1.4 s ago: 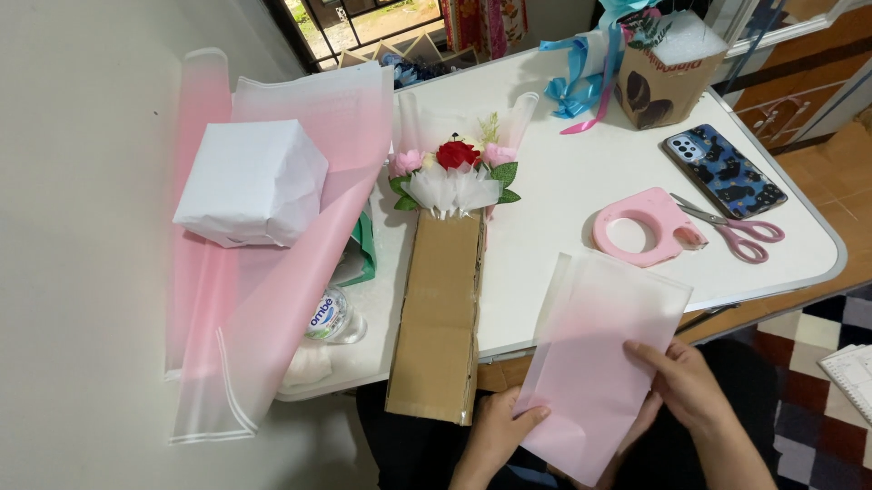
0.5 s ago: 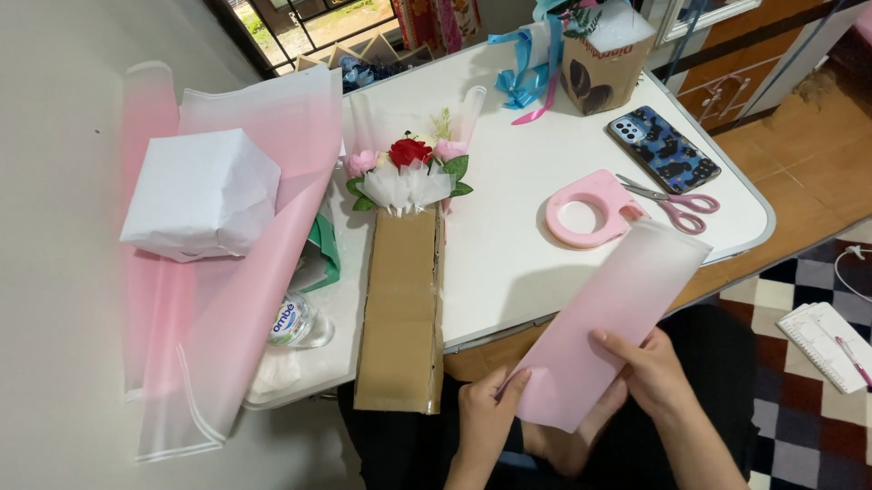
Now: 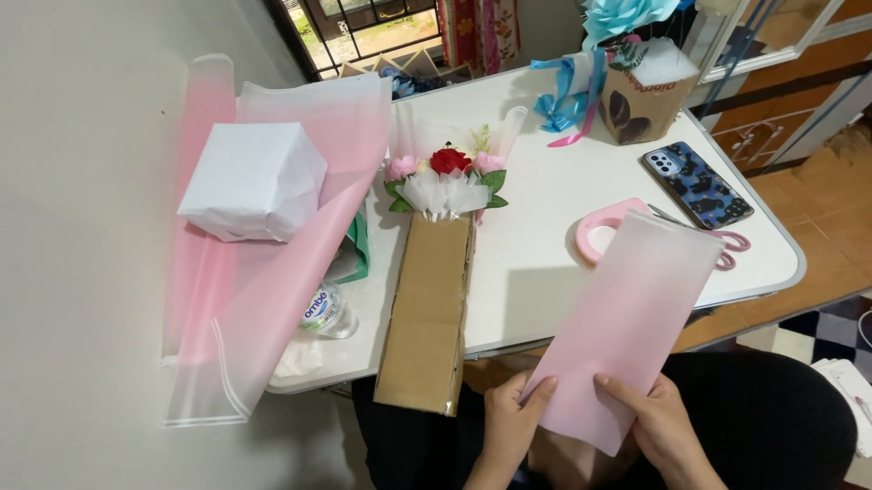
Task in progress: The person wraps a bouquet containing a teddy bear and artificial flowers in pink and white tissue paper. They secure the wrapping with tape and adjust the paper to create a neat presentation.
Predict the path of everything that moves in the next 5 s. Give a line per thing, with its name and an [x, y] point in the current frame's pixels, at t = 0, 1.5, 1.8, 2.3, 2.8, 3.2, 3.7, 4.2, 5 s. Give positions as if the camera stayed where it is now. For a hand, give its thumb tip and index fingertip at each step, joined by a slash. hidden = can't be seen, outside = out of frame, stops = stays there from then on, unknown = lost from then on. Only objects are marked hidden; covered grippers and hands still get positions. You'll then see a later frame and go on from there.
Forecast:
folded pink wrapping sheet: [624, 329] [634, 305] [616, 312] [622, 298] [671, 279] [660, 297] [718, 258] [693, 228] [690, 240]
teddy bear flower bouquet on cardboard base: [440, 231] [440, 231] [440, 231] [440, 231] [444, 231] [454, 222] [466, 245] [558, 309] [577, 323]
left hand: [555, 381]/[536, 403] [535, 374]/[539, 361] [542, 368]/[540, 349] [580, 376]/[544, 335] [437, 223]/[393, 225] [466, 212]/[445, 217] [475, 254]/[438, 242] [562, 347]/[546, 311] [564, 354]/[558, 308]
right hand: [600, 375]/[605, 359] [595, 367]/[601, 344] [608, 349]/[608, 344] [607, 345]/[612, 332] [649, 331]/[657, 322] [648, 332]/[655, 332] [686, 301]/[699, 296] [635, 297]/[650, 286] [610, 362]/[624, 338]

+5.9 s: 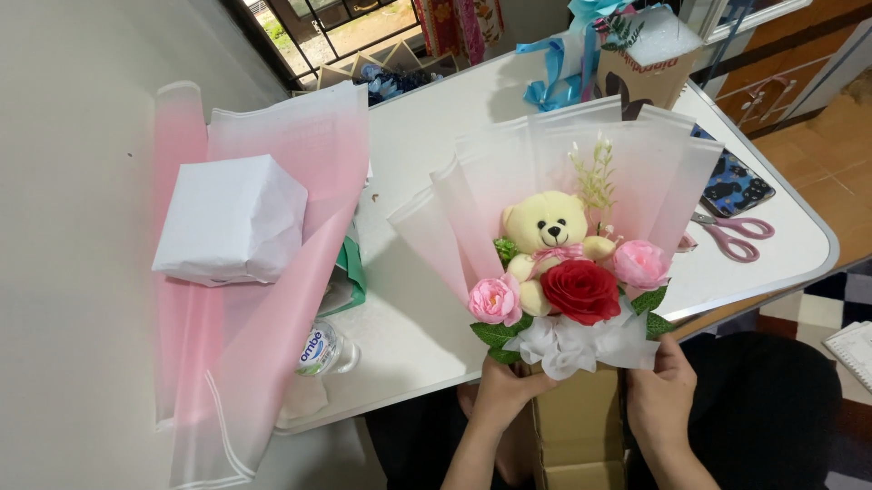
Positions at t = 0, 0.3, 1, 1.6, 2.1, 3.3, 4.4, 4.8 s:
folded pink wrapping sheet: [668, 225] [666, 230] [636, 210] [643, 223] [646, 220] [635, 214] [651, 213] [655, 211]
teddy bear flower bouquet on cardboard base: [579, 327] [587, 344] [559, 323] [552, 336] [556, 340] [554, 338] [549, 348] [561, 343]
left hand: [566, 373]/[545, 354] [569, 381]/[551, 339] [554, 366]/[520, 312] [555, 384]/[524, 334] [570, 376]/[532, 331] [559, 382]/[540, 358] [556, 395]/[544, 355] [568, 390]/[554, 356]
right hand: [621, 353]/[628, 330] [619, 348]/[629, 336] [606, 349]/[612, 331] [608, 341]/[612, 332] [610, 344]/[615, 333] [620, 363]/[606, 353] [625, 352]/[618, 328] [626, 351]/[632, 351]

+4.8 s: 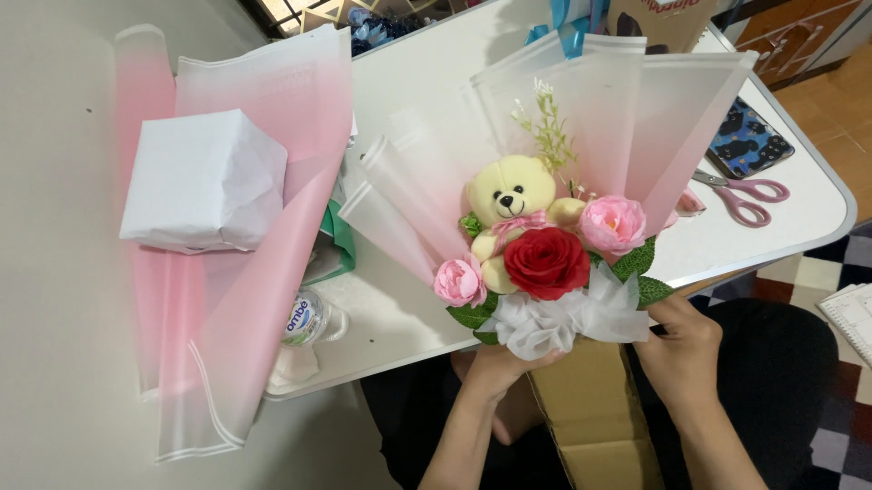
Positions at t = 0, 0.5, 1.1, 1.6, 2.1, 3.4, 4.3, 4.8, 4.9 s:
folded pink wrapping sheet: [664, 166] [666, 162] [686, 171] [703, 170] [690, 161] [608, 160] [532, 288] [540, 280] [543, 276]
teddy bear flower bouquet on cardboard base: [556, 305] [571, 305] [587, 303] [597, 307] [588, 303] [599, 319] [582, 391] [590, 386] [592, 385]
left hand: [561, 352]/[548, 318] [581, 349]/[560, 296] [590, 350]/[570, 297] [596, 354]/[582, 308] [591, 348]/[577, 311] [464, 191]/[445, 129] [452, 254]/[446, 250] [468, 250]/[454, 245] [473, 256]/[463, 249]
right hand: [622, 314]/[628, 314] [641, 321]/[636, 326] [652, 316]/[653, 303] [644, 343]/[649, 326] [615, 372]/[642, 318] [658, 360]/[664, 307] [653, 410]/[626, 357] [661, 406]/[629, 354] [661, 402]/[630, 355]

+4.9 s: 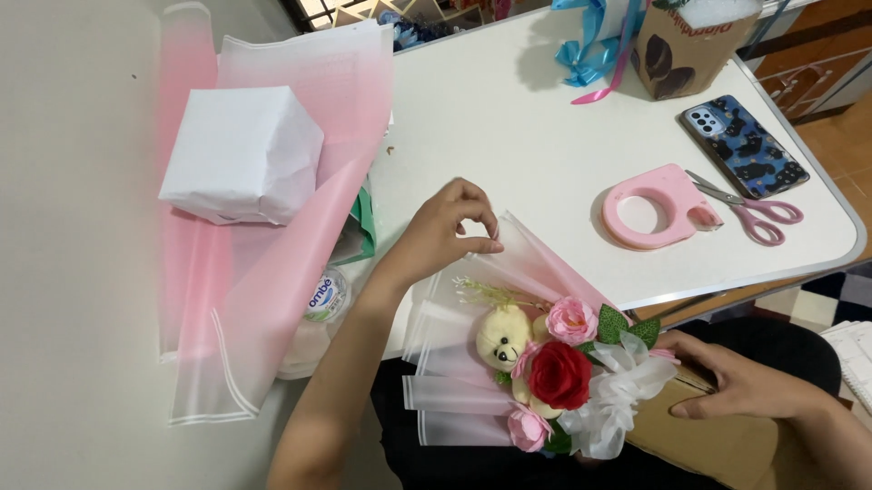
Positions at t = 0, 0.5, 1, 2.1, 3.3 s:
left hand: [502, 249]/[493, 241] [505, 273]/[528, 269] [524, 250]/[538, 268] [500, 239]/[525, 250] [546, 222]/[528, 184]

